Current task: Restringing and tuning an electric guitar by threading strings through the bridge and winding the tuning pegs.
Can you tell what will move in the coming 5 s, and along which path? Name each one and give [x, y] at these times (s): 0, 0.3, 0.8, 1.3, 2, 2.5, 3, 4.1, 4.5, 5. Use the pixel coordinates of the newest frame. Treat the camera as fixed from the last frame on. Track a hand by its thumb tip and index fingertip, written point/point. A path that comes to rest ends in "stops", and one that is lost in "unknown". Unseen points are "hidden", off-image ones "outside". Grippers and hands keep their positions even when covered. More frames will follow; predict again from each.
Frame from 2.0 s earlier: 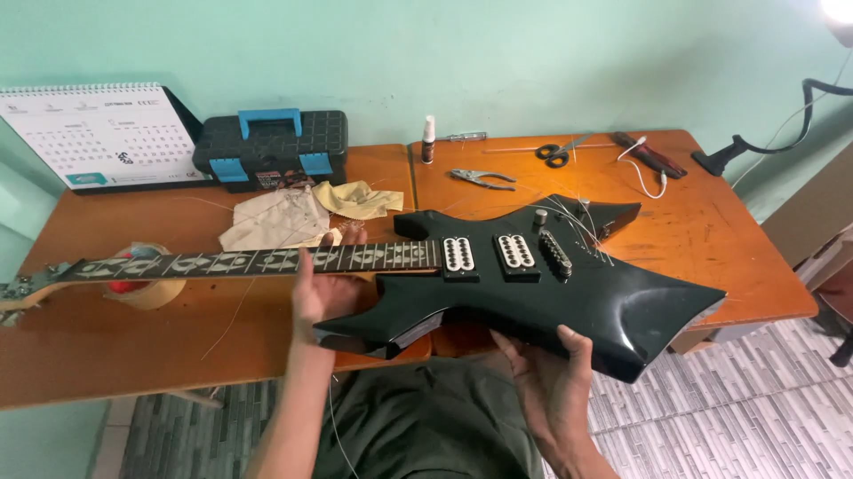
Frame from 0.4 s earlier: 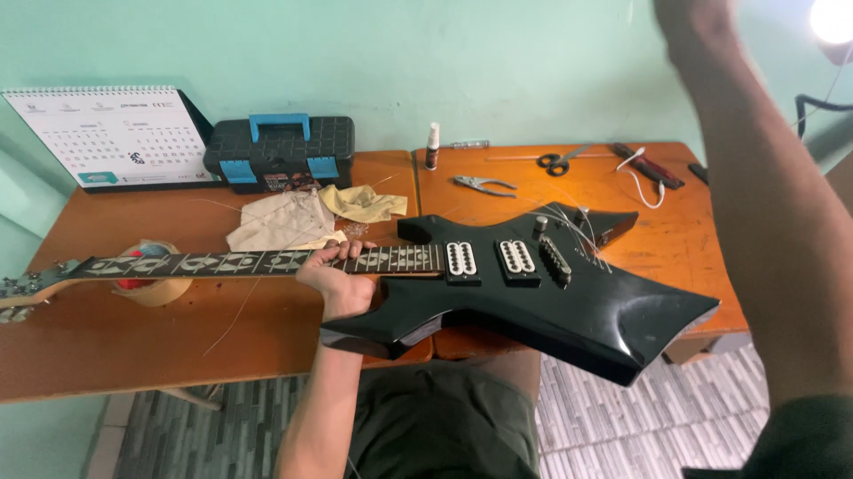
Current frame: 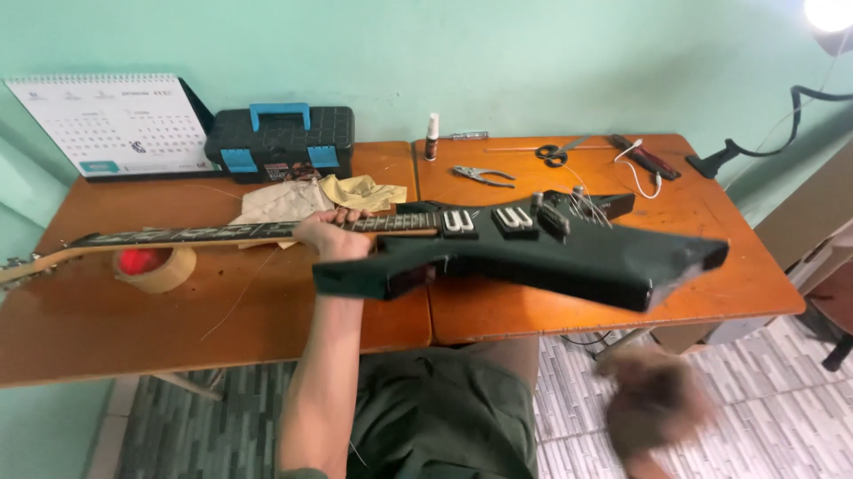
black electric guitar: [464, 237] [455, 207] [444, 204] [457, 252] [459, 261] [456, 265] [461, 266] [449, 254] [446, 253] [460, 256]
bunch of metal guitar strings: [586, 208] [586, 208] [586, 208] [586, 208] [573, 209] [567, 210] [524, 217] [496, 142] [506, 131] [564, 96]
left hand: [333, 221]/[324, 229] [329, 198]/[326, 202] [319, 188]/[327, 190] [325, 237]/[319, 241] [347, 247]/[336, 257] [343, 249]/[331, 253] [343, 248]/[332, 252] [349, 250]/[340, 245] [346, 252]/[338, 245] [354, 256]/[359, 238]
right hand: [692, 371]/[631, 367] [548, 250]/[610, 219] [630, 249]/[585, 233] [653, 223]/[632, 219] [487, 224]/[447, 148] [507, 148]/[506, 152] [480, 244]/[487, 237] [509, 140]/[514, 164] [517, 129]/[523, 158] [557, 86]/[570, 123]

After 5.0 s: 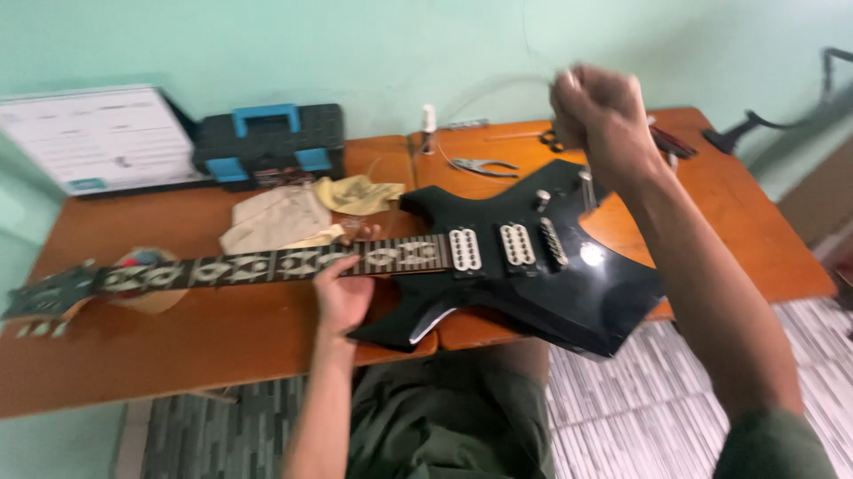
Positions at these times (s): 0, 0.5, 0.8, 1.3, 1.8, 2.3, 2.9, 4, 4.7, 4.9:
black electric guitar: [464, 257] [469, 226] [464, 235] [462, 258] [466, 270] [481, 269] [482, 265] [479, 264] [469, 263] [470, 261]
bunch of metal guitar strings: [566, 90] [593, 179] [288, 162] [404, 185] [350, 302] [333, 315] [334, 320] [339, 334] [343, 317] [339, 314]
roll of brown tape: [147, 279] [147, 279] [147, 279] [147, 279] [147, 279] [147, 279] [157, 282] [201, 290] [194, 290] [195, 287]
left hand: [355, 261]/[358, 241] [295, 284]/[302, 282] [471, 262]/[461, 244] [417, 169]/[418, 161] [234, 277]/[222, 276] [150, 305]/[136, 303] [178, 301]/[148, 292] [214, 308]/[197, 308] [205, 313]/[188, 313] [210, 311]/[188, 308]
right hand: [559, 74]/[575, 113] [428, 46]/[444, 35] [272, 126]/[277, 95] [344, 272]/[283, 211] [639, 213]/[635, 216] [578, 228]/[594, 255] [570, 217]/[598, 247] [585, 212]/[605, 254] [565, 210]/[612, 230] [570, 212]/[602, 245]

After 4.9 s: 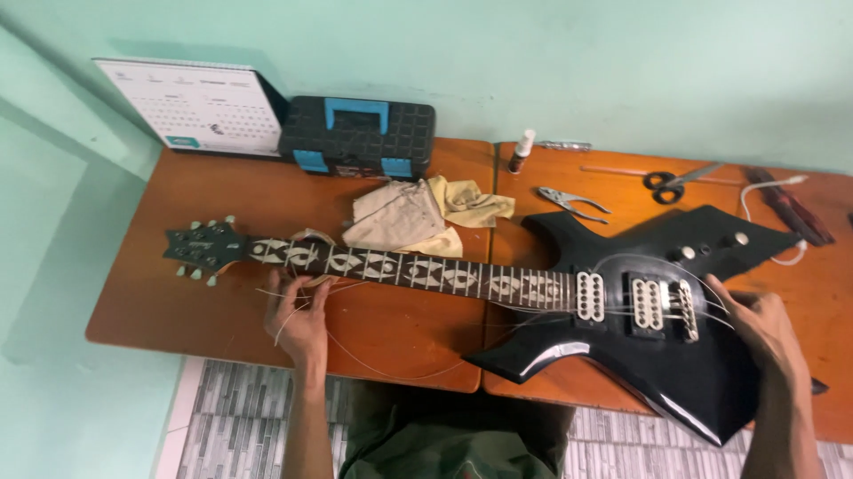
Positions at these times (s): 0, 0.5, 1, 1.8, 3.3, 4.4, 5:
black electric guitar: [584, 295] [583, 297] [329, 271] stops
bunch of metal guitar strings: [433, 306] [409, 309] [446, 219] [658, 235] [293, 212] [281, 217] [287, 206]
left hand: [325, 286]/[310, 281] [284, 301]/[288, 304] [135, 154]/[115, 146] [444, 231]/[438, 214] [201, 238]/[215, 244] [197, 260]/[196, 252] [201, 259]/[200, 253]
right hand: [708, 279]/[733, 322] [737, 278]/[724, 295] [759, 318]/[745, 297] [717, 320]/[723, 318] [210, 232]/[201, 232] [212, 241]/[205, 242] [220, 236]/[209, 242]

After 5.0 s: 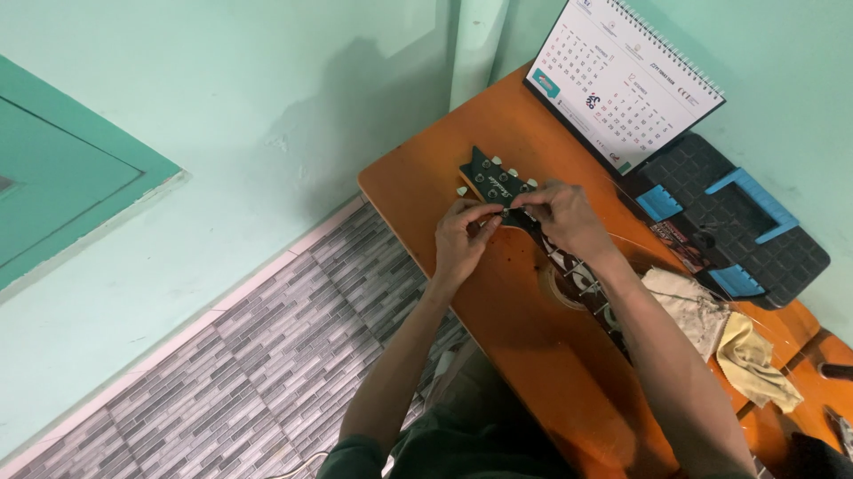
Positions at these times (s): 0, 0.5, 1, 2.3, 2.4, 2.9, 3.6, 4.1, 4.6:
bunch of metal guitar strings: [613, 239] [613, 237] [612, 235] [620, 245] [606, 237] [604, 237] [616, 242] [606, 243] [626, 251]
left hand: [498, 215]/[500, 208] [496, 214]/[501, 206] [497, 215]/[502, 206] [499, 211]/[495, 210] [498, 211]/[494, 211] [498, 212]/[494, 213] [494, 212]/[493, 213] [491, 214]/[494, 213] [487, 236]/[482, 221]
right hand: [523, 206]/[509, 203] [527, 204]/[512, 202] [537, 207]/[515, 204] [544, 237]/[557, 229] [551, 252]/[562, 247] [544, 252]/[547, 248] [518, 220]/[525, 216] [515, 215]/[521, 214] [528, 238]/[528, 222]

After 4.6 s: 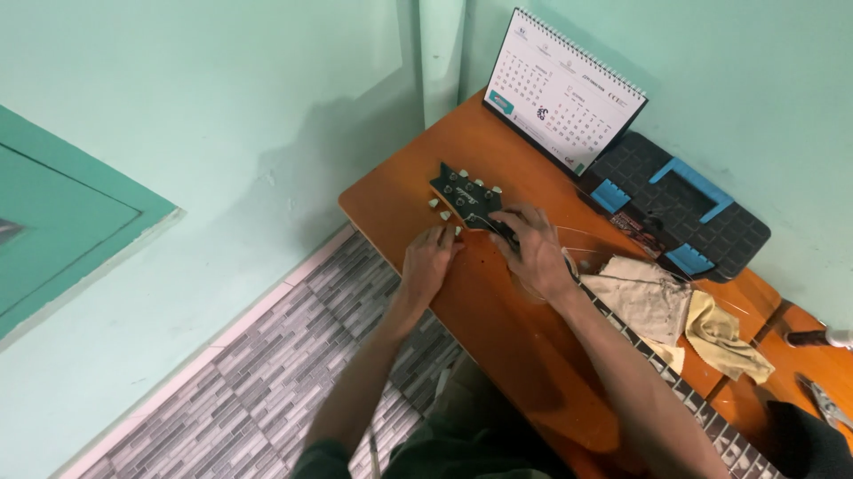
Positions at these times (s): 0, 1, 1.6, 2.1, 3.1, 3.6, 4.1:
black electric guitar: [653, 362] [671, 374] stops
left hand: [459, 241]/[453, 227] [463, 235]/[453, 231] [459, 228]/[454, 233] [468, 230]/[457, 231] [461, 223]/[449, 244] [463, 227]/[453, 236] [459, 223]/[449, 247]
right hand: [492, 237]/[490, 222] [504, 248]/[482, 225] stops

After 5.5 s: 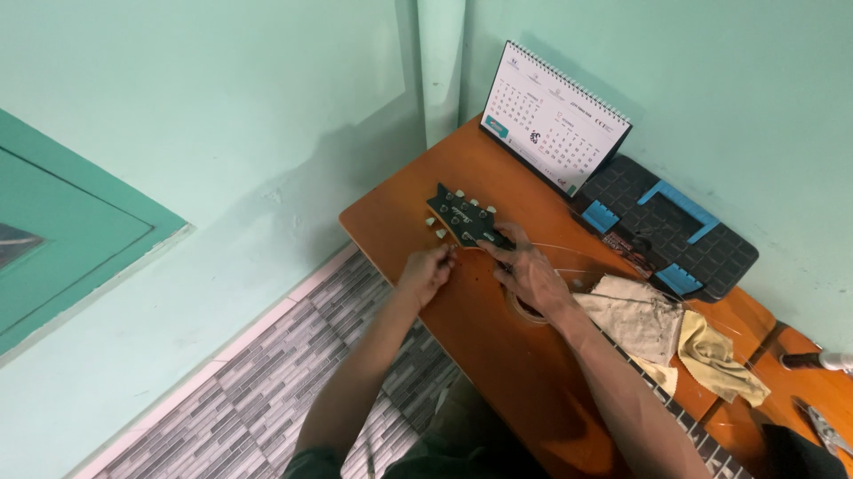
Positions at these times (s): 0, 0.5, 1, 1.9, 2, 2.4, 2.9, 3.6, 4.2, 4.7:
black electric guitar: [664, 395] [663, 395] [665, 395] outside stops
bunch of metal guitar strings: [570, 257] [571, 257] [571, 257] [610, 323] [642, 367] outside outside outside outside outside
left hand: [448, 246]/[452, 261] [447, 244]/[451, 257] [450, 240]/[452, 260] [458, 256]/[449, 257] [457, 256]/[447, 259] [449, 260]/[449, 251] [564, 372]/[586, 303] [575, 372]/[633, 318] outside outside
right hand: [497, 270]/[477, 245] [497, 271]/[478, 245] [498, 271]/[479, 244] [576, 361]/[573, 329] [618, 398]/[615, 376] outside outside outside outside outside

